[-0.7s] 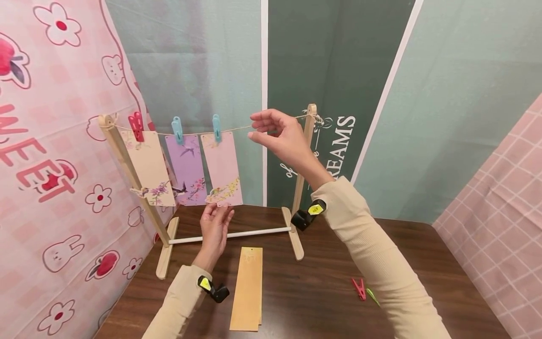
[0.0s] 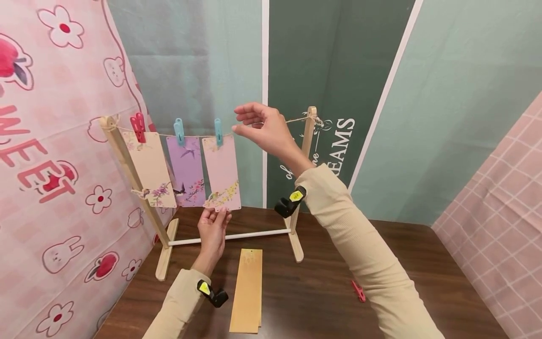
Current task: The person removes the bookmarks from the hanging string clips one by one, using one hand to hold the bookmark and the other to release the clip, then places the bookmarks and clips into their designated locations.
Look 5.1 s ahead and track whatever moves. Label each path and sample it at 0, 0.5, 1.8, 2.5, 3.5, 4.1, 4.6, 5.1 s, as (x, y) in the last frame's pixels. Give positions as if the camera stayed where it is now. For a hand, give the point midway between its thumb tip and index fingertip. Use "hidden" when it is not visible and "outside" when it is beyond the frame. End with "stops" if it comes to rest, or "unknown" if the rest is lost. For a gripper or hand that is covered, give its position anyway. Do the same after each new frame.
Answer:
light blue clothespin: (218, 132) (218, 132) (218, 134) (218, 132) (219, 125) (226, 120) (237, 122) (253, 129)
right hand: (238, 119) (229, 119) (218, 124) (219, 123) (222, 114) (230, 112) (241, 112) (258, 118)

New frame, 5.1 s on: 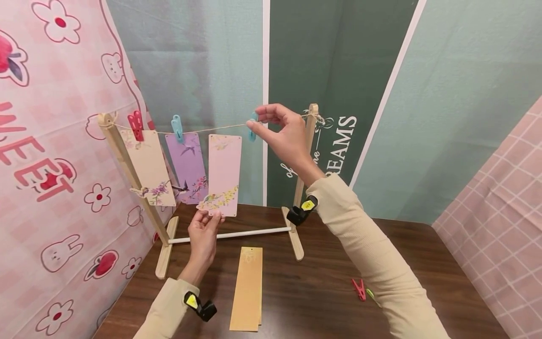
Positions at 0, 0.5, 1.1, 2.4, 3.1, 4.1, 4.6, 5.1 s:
pink bookmark with yellow flowers: (224, 175) (226, 175) (228, 176) (235, 188) (232, 195) (230, 206) (227, 214) (228, 223)
light blue clothespin: (253, 127) (262, 136) (270, 143) (295, 165) (314, 176) (341, 203) (354, 212) (365, 224)
left hand: (220, 214) (219, 216) (220, 217) (223, 226) (220, 233) (218, 244) (215, 252) (217, 260)
right hand: (259, 116) (267, 125) (277, 133) (302, 155) (322, 168) (350, 196) (365, 205) (377, 217)

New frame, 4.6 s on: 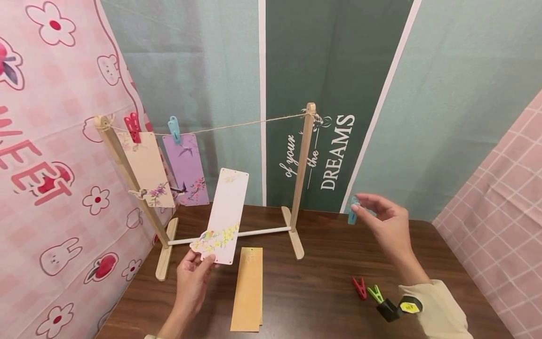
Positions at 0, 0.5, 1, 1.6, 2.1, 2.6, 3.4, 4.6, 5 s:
pink bookmark with yellow flowers: (226, 215) (227, 224) (226, 230) (229, 237) (228, 247) (228, 257) (233, 268) (236, 278) (237, 280)
light blue clothespin: (353, 211) (364, 222) (376, 234) (380, 246) (380, 256) (379, 262) (380, 268) (381, 275) (381, 277)
left hand: (215, 253) (217, 261) (217, 268) (219, 274) (219, 284) (220, 296) (224, 307) (227, 317) (228, 319)
right hand: (364, 203) (376, 216) (389, 228) (393, 241) (392, 250) (391, 256) (391, 262) (388, 272) (387, 276)

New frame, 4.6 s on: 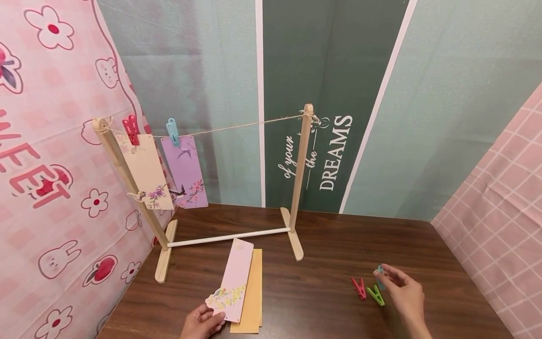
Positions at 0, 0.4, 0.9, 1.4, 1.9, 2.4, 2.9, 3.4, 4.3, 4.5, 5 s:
light blue clothespin: (380, 275) (380, 277) (381, 279) (380, 282) (380, 285) (378, 289) (378, 291) (378, 291) (380, 295) stops
left hand: (226, 318) (227, 320) (228, 321) (225, 321) (226, 319) (225, 319) (226, 323) (226, 321) (219, 311) (217, 306) (215, 297)
right hand: (387, 271) (386, 276) (387, 278) (387, 282) (386, 285) (384, 289) (384, 290) (385, 290) (383, 276) (381, 273) (378, 266)

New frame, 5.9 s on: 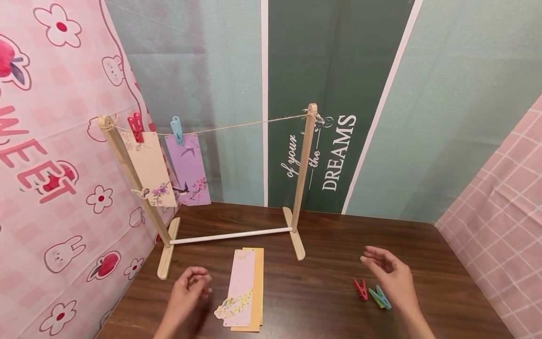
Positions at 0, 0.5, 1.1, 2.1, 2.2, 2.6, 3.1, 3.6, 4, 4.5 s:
left hand: (210, 278) (205, 269) (202, 260) (196, 246) (195, 244) (190, 239) (186, 234) (185, 228) (182, 223) (178, 217)
right hand: (373, 255) (365, 246) (358, 236) (347, 221) (345, 218) (335, 209) (317, 201) (306, 190) (299, 180) (287, 169)

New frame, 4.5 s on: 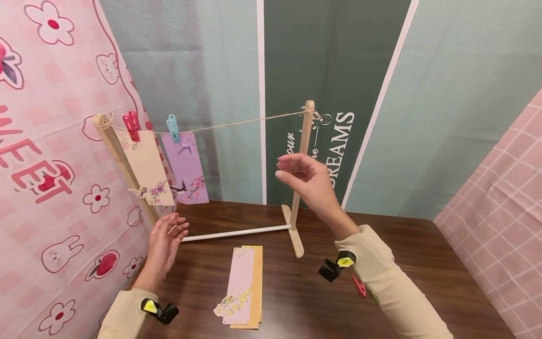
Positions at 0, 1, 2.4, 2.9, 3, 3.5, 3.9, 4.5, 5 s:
left hand: (176, 216) (178, 211) (185, 203) (186, 201) stops
right hand: (285, 168) (267, 145) (227, 122) (212, 119) (210, 119) (194, 117) (187, 119) (174, 120) (169, 120)

